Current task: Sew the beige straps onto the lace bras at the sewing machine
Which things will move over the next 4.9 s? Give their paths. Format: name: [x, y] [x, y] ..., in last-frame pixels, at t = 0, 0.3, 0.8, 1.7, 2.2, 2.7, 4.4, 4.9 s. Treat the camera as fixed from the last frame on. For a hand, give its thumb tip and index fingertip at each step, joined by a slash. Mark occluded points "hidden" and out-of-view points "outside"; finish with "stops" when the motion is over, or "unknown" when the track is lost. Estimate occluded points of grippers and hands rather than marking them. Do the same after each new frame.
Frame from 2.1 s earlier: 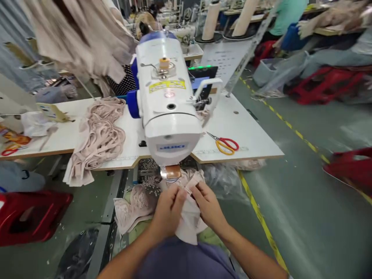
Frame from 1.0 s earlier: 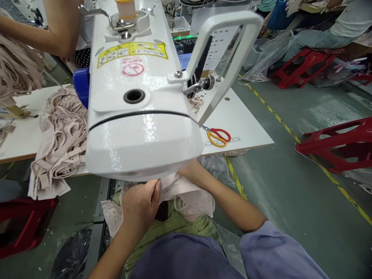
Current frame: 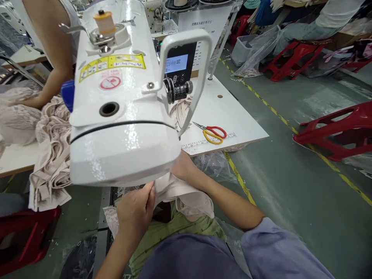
beige lace bra: [183, 195] [179, 196] [182, 194] [173, 212] [168, 234] [178, 236] hidden hidden
left hand: [151, 189]/[152, 182] [151, 189]/[151, 183] [157, 188]/[157, 183] [148, 204]/[152, 196] [157, 220]/[158, 221] [174, 270]/outside unknown
right hand: [158, 159]/[156, 159] [158, 160]/[157, 160] [163, 158]/[163, 160] [173, 185]/[171, 189] [177, 248]/[169, 250] [184, 208]/[182, 196] unknown

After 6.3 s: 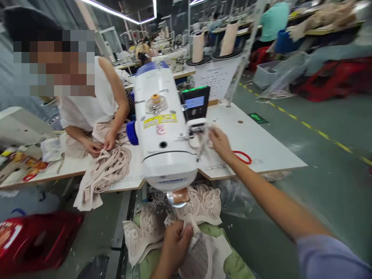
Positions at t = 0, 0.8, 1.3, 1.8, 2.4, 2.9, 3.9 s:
beige lace bra: [199, 250] [197, 248] [197, 244] [188, 266] [190, 273] [198, 267] [205, 240]
beige strap: hidden hidden hidden [227, 146] [193, 236] hidden [195, 212]
beige strap: [203, 143] [218, 153] [223, 158] [229, 163] stops
left hand: [192, 224]/[186, 239] [185, 219]/[181, 232] [187, 220]/[181, 233] [182, 233]/[178, 249] [192, 242]/[188, 259] [195, 240]/[193, 254] [190, 227]/[190, 215]
right hand: [206, 130]/[201, 130] [197, 149]/[197, 150] unknown

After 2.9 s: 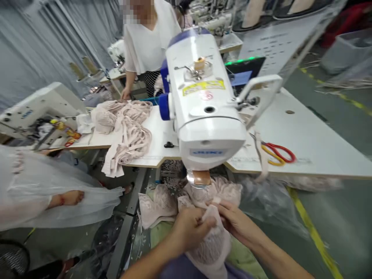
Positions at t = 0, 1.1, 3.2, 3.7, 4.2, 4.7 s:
beige lace bra: [209, 240] [222, 220] [205, 204] [206, 205] [213, 196] [214, 195]
left hand: [210, 218]/[205, 229] [206, 206]/[208, 195] [200, 179]/[205, 174] [199, 180]/[205, 174] [197, 181]/[200, 178] [198, 184]/[200, 179]

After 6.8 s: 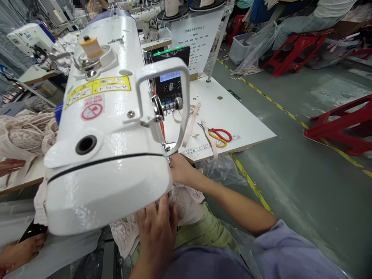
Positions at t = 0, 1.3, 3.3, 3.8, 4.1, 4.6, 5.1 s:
beige lace bra: [183, 205] [175, 207] hidden hidden [167, 245] [151, 224] [163, 228]
beige strap: hidden hidden [115, 275] [127, 247] [133, 232] [157, 212] [174, 236]
left hand: [172, 204]/[168, 185] [162, 198]/[144, 189] [56, 252]/[77, 241] unknown
right hand: [162, 166]/[162, 166] [167, 190]/[171, 183] unknown

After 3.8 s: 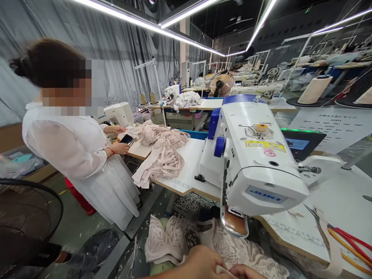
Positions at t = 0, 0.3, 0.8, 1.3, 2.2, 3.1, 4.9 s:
beige lace bra: hidden [234, 265] [214, 238] [230, 251] [226, 242] [225, 242] hidden
beige strap: [195, 231] [203, 227] [224, 234] [240, 268] [239, 257] [245, 265] hidden

